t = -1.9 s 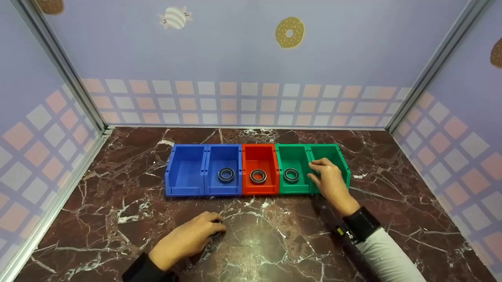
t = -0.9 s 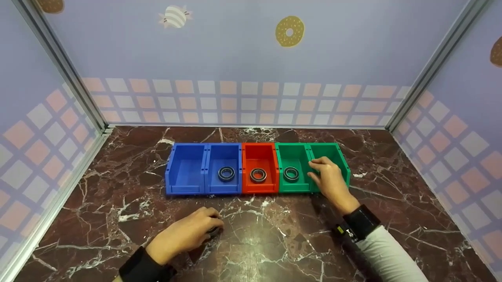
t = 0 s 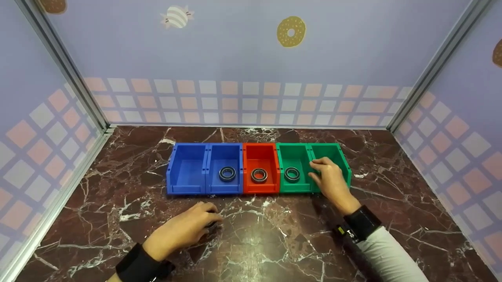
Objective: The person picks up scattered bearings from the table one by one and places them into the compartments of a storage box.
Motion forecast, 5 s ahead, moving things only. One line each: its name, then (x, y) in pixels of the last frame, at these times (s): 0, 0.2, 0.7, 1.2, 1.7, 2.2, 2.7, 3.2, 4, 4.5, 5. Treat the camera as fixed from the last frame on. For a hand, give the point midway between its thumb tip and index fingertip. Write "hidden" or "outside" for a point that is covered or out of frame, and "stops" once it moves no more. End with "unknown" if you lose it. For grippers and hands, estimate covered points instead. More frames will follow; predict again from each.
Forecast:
black metal ring bearing: (209, 221) (209, 221) (208, 215) (205, 205) (201, 193) (197, 184) (194, 176) (192, 166) (187, 162) stops
left hand: (214, 223) (213, 223) (211, 217) (208, 208) (204, 196) (201, 185) (199, 177) (196, 167) (193, 159) stops

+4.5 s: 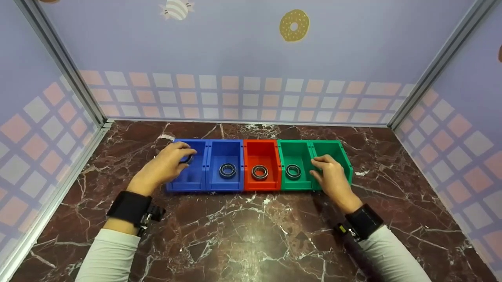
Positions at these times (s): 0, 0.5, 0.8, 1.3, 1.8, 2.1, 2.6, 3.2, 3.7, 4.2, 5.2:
black metal ring bearing: (185, 157) (186, 158) (187, 159) (189, 161) (191, 163) (191, 164) (193, 166) (194, 168) stops
left hand: (190, 156) (191, 156) (191, 157) (193, 157) (195, 159) (195, 160) (195, 163) (194, 167) stops

